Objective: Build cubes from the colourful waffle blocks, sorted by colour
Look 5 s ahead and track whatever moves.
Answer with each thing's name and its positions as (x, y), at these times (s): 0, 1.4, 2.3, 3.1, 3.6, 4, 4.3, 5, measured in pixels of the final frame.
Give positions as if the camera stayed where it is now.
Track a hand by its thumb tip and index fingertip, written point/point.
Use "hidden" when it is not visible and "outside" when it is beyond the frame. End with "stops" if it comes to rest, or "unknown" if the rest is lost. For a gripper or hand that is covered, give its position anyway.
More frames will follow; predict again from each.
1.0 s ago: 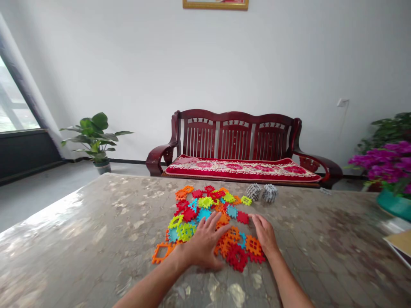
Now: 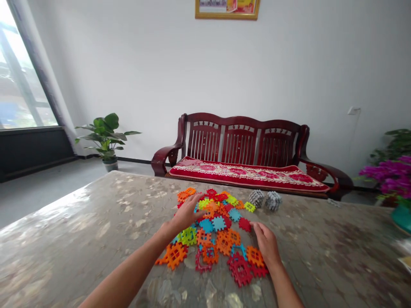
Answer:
left hand: (202, 214)/(206, 197) (188, 195)/(190, 191) (215, 187)/(215, 185) (249, 208)/(249, 208) (249, 229)/(251, 226) (185, 209)/(185, 203) (170, 217)/(168, 212) (177, 216)/(178, 209)
right hand: (254, 223)/(249, 224) (250, 219)/(246, 213) (250, 218)/(242, 222) (273, 219)/(263, 217) (272, 217)/(262, 217) (266, 217)/(260, 213) (255, 216)/(257, 209) (251, 224)/(249, 216)

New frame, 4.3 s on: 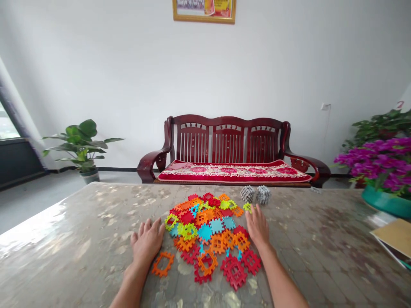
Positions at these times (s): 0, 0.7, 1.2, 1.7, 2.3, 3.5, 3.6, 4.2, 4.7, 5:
red waffle frame pieces: (234, 271) (234, 271) (234, 271) (234, 271) (234, 271) (234, 271) (234, 271) (234, 271) (231, 264) (228, 262)
orange lattice waffle block: (241, 241) (241, 241) (240, 240) (243, 239) (235, 220) (235, 227) stops
light blue solid waffle block: (229, 223) (229, 223) (229, 223) (229, 223) (229, 223) (216, 222) (230, 227) hidden hidden hidden
left hand: (161, 225)/(159, 220) (167, 223)/(169, 215) stops
right hand: (247, 212)/(248, 206) (243, 221)/(242, 213) (243, 245)/(241, 231) (244, 245)/(243, 234) (236, 214)/(240, 206) (224, 226)/(220, 222) (224, 218)/(221, 216) (235, 248)/(231, 219) (243, 287)/(230, 253) (236, 283)/(231, 254)

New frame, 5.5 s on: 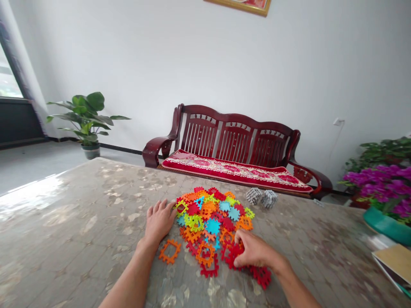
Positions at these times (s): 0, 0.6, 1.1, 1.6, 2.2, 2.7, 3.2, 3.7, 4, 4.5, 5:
pile of colourful waffle blocks: (212, 224) (212, 224) (212, 224) (212, 224) (212, 224) (212, 219) stops
red waffle frame pieces: (233, 252) (230, 226) hidden hidden hidden hidden hidden hidden hidden hidden hidden
red lattice waffle block: (261, 275) (261, 275) (261, 275) (253, 265) hidden hidden hidden hidden hidden hidden hidden
left hand: (175, 210)/(175, 203) (175, 210)/(176, 203) (176, 209)/(176, 203) (176, 209)/(176, 203) (176, 209)/(176, 203) (175, 210)/(176, 204) (175, 210)/(176, 203) (174, 210)/(175, 203) (172, 210)/(175, 203) (169, 218)/(168, 207) (172, 218)/(169, 206)
right hand: (238, 267)/(237, 247) (233, 229)/(236, 225) (249, 256)/(243, 236) (260, 274)/(252, 261) (210, 264)/(208, 242) (212, 261)/(206, 254) (226, 211)/(224, 202) (261, 226)/(257, 220) stops

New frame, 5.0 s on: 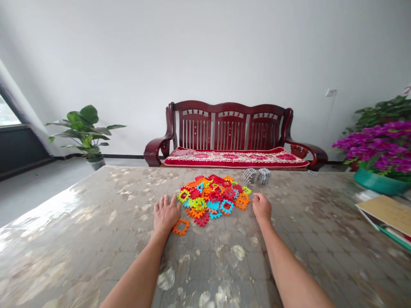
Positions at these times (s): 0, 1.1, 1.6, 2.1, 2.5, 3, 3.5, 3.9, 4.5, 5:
solid red waffle block: hidden hidden hidden hidden hidden hidden hidden (228, 194) (228, 195) (254, 193)
right hand: (257, 198)/(252, 195) (255, 198)/(250, 195) (254, 198)/(249, 196) (252, 199)/(247, 198) (251, 199)/(247, 199) (254, 197)/(251, 193) (245, 193)/(244, 189) (231, 196)/(230, 190) (230, 196)/(227, 186) (256, 194)/(253, 185)

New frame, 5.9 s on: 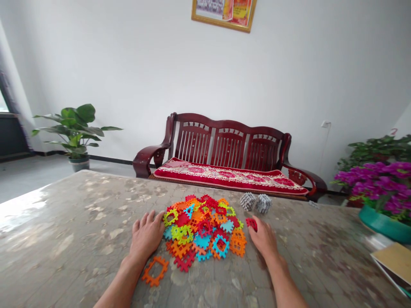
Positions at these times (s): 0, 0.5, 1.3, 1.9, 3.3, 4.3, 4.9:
solid red waffle block: (234, 221) (234, 222) (237, 224) (236, 225) (253, 222) stops
blue square waffle frame: (220, 246) (220, 246) (220, 246) (220, 246) (220, 246) (223, 253) (226, 264)
right hand: (252, 226)/(251, 216) (238, 227)/(235, 216) (240, 226)/(238, 213) (235, 227)/(237, 213) (252, 223)/(258, 214) (223, 236)/(223, 238) (222, 245)/(219, 229)

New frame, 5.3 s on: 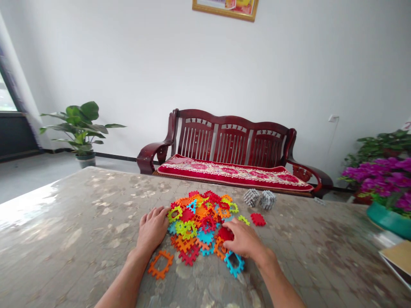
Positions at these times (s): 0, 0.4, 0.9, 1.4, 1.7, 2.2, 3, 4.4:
solid red waffle block: (225, 234) (229, 225) (241, 223) (241, 223) (248, 216) (261, 216) (258, 217) (258, 217)
right hand: (227, 243)/(222, 228) (235, 222)/(229, 226) (241, 225)/(239, 216) (244, 228)/(242, 213) (248, 219)/(249, 206) (260, 216)/(266, 208) (256, 218)/(263, 213) (231, 224)/(223, 223)

